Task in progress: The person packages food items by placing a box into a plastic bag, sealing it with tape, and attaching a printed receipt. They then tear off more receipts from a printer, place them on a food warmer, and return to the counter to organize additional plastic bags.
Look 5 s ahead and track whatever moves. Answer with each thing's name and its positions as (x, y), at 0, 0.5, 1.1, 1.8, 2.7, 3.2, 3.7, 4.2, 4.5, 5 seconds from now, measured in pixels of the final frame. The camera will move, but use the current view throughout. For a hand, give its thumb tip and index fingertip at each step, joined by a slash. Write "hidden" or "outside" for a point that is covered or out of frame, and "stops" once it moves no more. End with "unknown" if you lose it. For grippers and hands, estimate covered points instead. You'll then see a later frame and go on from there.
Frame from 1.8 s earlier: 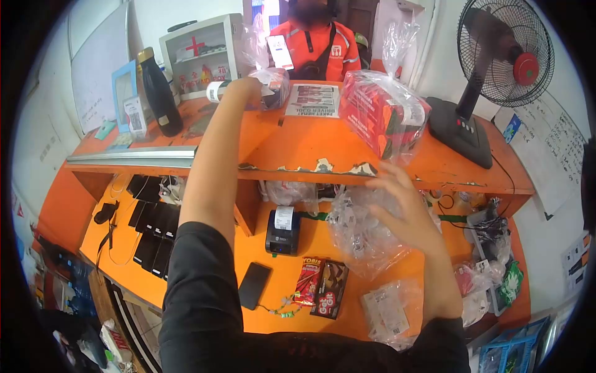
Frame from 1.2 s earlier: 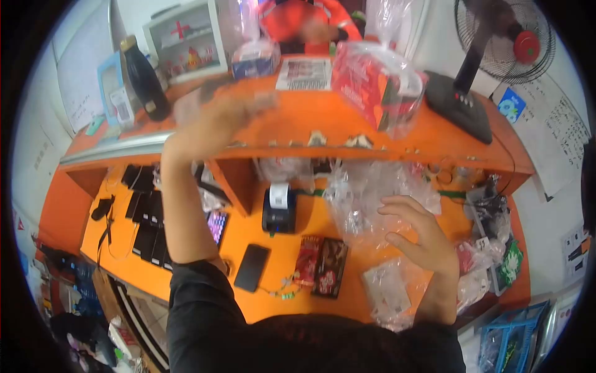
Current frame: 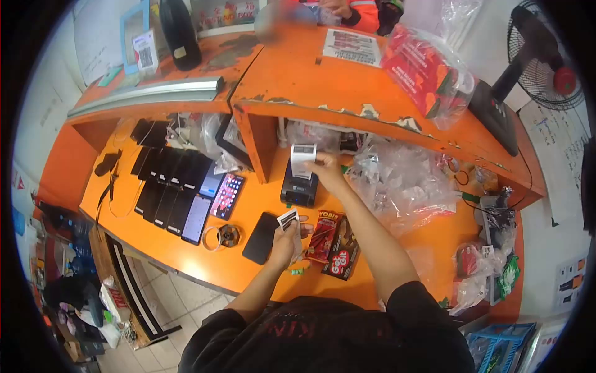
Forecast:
red and green box in knotted plastic bag: (426, 75) (426, 75) (423, 73) (473, 236) (470, 224) stops
curled white order slip: (291, 228) (298, 198) (306, 191) (304, 201) (305, 180) (277, 228) (305, 244) (295, 232) (220, 244) (354, 253)
printed receipt with black header: (303, 159) (310, 179) (315, 187) (312, 197) (314, 176) (275, 224) (304, 240) (294, 232) (221, 243) (383, 216)
left hand: (294, 221)/(304, 219) (305, 205)/(311, 194) (309, 200)/(314, 192) (311, 203)/(314, 195) (301, 189)/(310, 175) (272, 215)/(282, 208) (305, 228)/(319, 227) (301, 234)/(306, 240) (219, 250)/(214, 242) (359, 250)/(371, 235)
right hand: (304, 164)/(302, 159) (324, 180)/(327, 170) (422, 40)/(426, 39) (513, 208)/(510, 209) (313, 183)/(322, 163) (310, 163)/(309, 158) (311, 166)/(308, 164) (312, 167)/(307, 165) (315, 169)/(310, 166) (311, 178)/(309, 172)

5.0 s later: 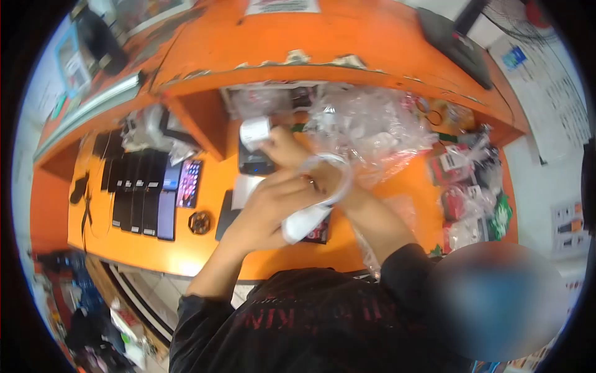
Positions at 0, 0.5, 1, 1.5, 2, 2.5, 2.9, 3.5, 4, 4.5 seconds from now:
curled white order slip: (305, 222) (367, 148) hidden hidden hidden hidden hidden hidden hidden hidden
printed receipt with black header: (331, 173) (351, 108) (312, 152) (244, 231) (223, 188) (264, 52) (267, 40) (263, 41) (263, 43) (271, 28)
long printed receipt: (255, 133) (262, 149) (258, 133) (248, 111) (311, 209) (306, 120) (321, 105) (321, 108) (316, 108) (345, 21)
left hand: (312, 216)/(322, 198) (356, 112)/(361, 114) (321, 112)/(322, 102) (243, 238)/(252, 235) (229, 192)/(239, 182) (294, 48)/(290, 23) (314, 36)/(318, 23) (314, 36)/(318, 24) (323, 32)/(322, 18) (338, 21)/(339, 4)
right hand: (259, 144)/(256, 139) (273, 182)/(268, 174) (263, 166)/(258, 156) (252, 121)/(245, 119) (312, 201)/(299, 197) (303, 173)/(296, 152) (318, 142)/(309, 145) (319, 144)/(310, 147) (322, 137)/(311, 137) (251, 246)/(251, 241)

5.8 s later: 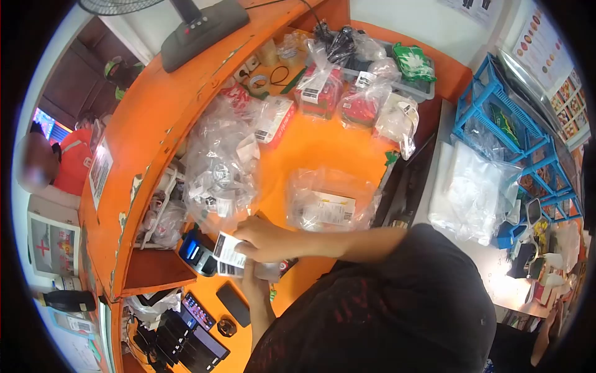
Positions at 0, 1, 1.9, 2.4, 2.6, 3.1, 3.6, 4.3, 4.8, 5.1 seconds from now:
red box in knotted plastic bag: (361, 104) (356, 102) (342, 103) (231, 213) (233, 228) (231, 228) (225, 226) (350, 118) (355, 108) (355, 108)
printed receipt with black header: (233, 267) (276, 231) (264, 245) (243, 240) hidden hidden hidden (245, 253) (268, 236) (266, 236)
long printed receipt: (231, 250) (274, 230) (262, 244) (243, 240) hidden hidden hidden (242, 252) (267, 236) (266, 236)
left hand: (246, 257)/(240, 246) (264, 221)/(271, 214) (259, 235)/(263, 227) (258, 228)/(249, 220) (252, 258)/(246, 250) (249, 265)/(245, 259) (246, 259)/(241, 255) (253, 239)/(250, 234) (303, 223)/(295, 207) (285, 225)/(268, 214)
right hand: (240, 251)/(239, 245) (356, 109)/(369, 92) (353, 87)/(361, 85) (246, 243)/(237, 225) (242, 284)/(227, 258) (240, 292)/(227, 265) (239, 281)/(223, 255) (356, 91)/(355, 92) (328, 90)/(330, 84) (309, 197)/(299, 195)

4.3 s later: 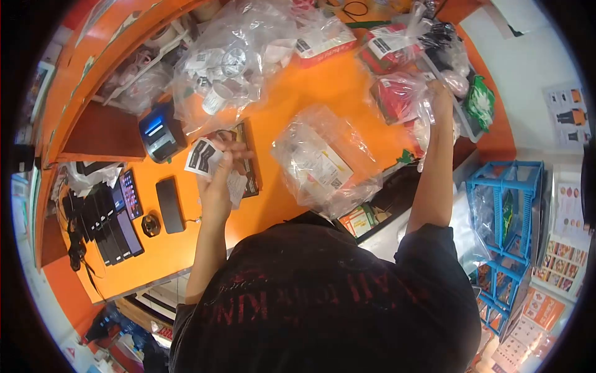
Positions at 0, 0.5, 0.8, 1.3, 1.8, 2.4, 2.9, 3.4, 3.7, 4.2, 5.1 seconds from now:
flat white box in clear plastic bag: (321, 163) (321, 163) (321, 163) (304, 162) (305, 157) (321, 164) stops
white packet in plastic bag: (426, 133) (426, 133) (426, 133) (426, 133) (426, 133) (430, 130) (426, 125) (438, 122) stops
printed receipt with black header: (212, 168) (245, 154) (242, 153) (267, 133) (267, 133) (263, 152) (277, 142) (268, 148) (259, 184) (350, 322) (410, 352)
long printed receipt: (210, 165) (244, 154) (242, 153) (267, 133) (267, 133) (263, 152) (277, 142) (268, 148) (259, 184) (350, 322) (410, 352)
left hand: (232, 155)/(231, 147) (290, 163)/(293, 141) (270, 152)/(258, 131) (289, 142)/(257, 120) (281, 141)/(261, 121) (271, 160)/(276, 135) (285, 152)/(291, 128) (291, 159)/(287, 135) (290, 192)/(285, 149) (369, 330)/(396, 307) (425, 348)/(421, 349)
right hand: (429, 82)/(426, 81) (410, 59)/(416, 56) (318, 143)/(309, 134) (300, 136)/(299, 114) (306, 125)/(305, 118) (465, 142)/(474, 146) (424, 132)/(449, 135) (432, 133)/(460, 138) (387, 212)/(407, 206) (337, 323)/(332, 313) (395, 357)/(394, 356)

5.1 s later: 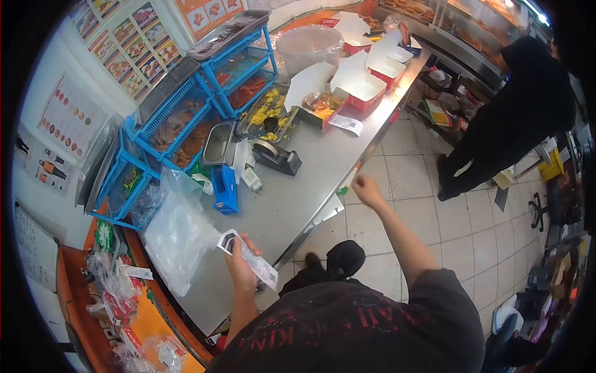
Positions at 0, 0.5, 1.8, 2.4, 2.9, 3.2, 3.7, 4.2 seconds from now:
printed receipt with black header: (248, 258) (284, 179) (322, 101) (326, 101) (403, 136) (434, 151) (447, 120) (429, 86)
long printed receipt: (248, 258) (284, 179) (322, 101) (326, 101) (403, 136) (434, 151) (447, 120) (429, 86)
white order receipt: (346, 124) (336, 120) (354, 134) (349, 128) (355, 128) (355, 128) hidden hidden
left hand: (233, 238)/(243, 236) (292, 178)/(290, 171) (326, 106)/(320, 105) (333, 102)/(326, 99) (393, 116)/(405, 120) (435, 127)/(440, 133) (449, 111)/(453, 116) (431, 82)/(433, 86)
right hand: (354, 183)/(355, 184) (342, 123)/(342, 120) (367, 138)/(359, 133) (354, 123)/(351, 118) (411, 138)/(403, 145) (434, 160)/(428, 163) (450, 134)/(444, 138) (460, 107)/(459, 111)

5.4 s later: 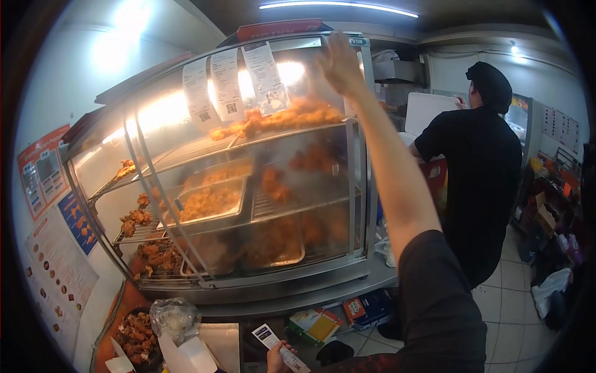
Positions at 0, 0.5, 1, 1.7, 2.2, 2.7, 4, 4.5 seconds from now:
printed receipt with black header: (279, 349) (271, 337) (272, 340) (267, 346) (274, 345) (274, 342) (269, 346) (242, 299)
long printed receipt: (279, 349) (271, 337) (272, 340) (267, 346) (274, 345) (274, 342) (269, 346) (242, 299)
long receipt with QR code: (348, 93) (347, 85) (345, 93) (353, 78) (336, 66) stops
receipt with printed picture: (265, 79) (265, 79) (265, 79) (265, 79) (265, 79) (295, 76) (310, 62) (310, 62)
receipt with QR code: (226, 85) (226, 85) (226, 85) (226, 85) (226, 85) (226, 85) (297, 75) (281, 85)
receipt with QR code: (199, 94) (199, 94) (199, 94) (199, 94) (199, 94) (199, 94) (199, 94) (239, 84)
left hand: (279, 342)/(285, 341) (272, 330)/(277, 330) (274, 333)/(279, 332) (270, 339)/(275, 339) (277, 338)/(280, 338) (278, 337)/(284, 336) (272, 339)/(276, 340) (238, 296)/(252, 290)
right hand: (315, 57)/(334, 33) (307, 71)/(331, 47) (324, 33)/(334, 25) (343, 30)/(345, 34) (298, 25)/(308, 11) (275, 40)/(281, 34) (264, 41)/(276, 34) (231, 58)/(243, 48)

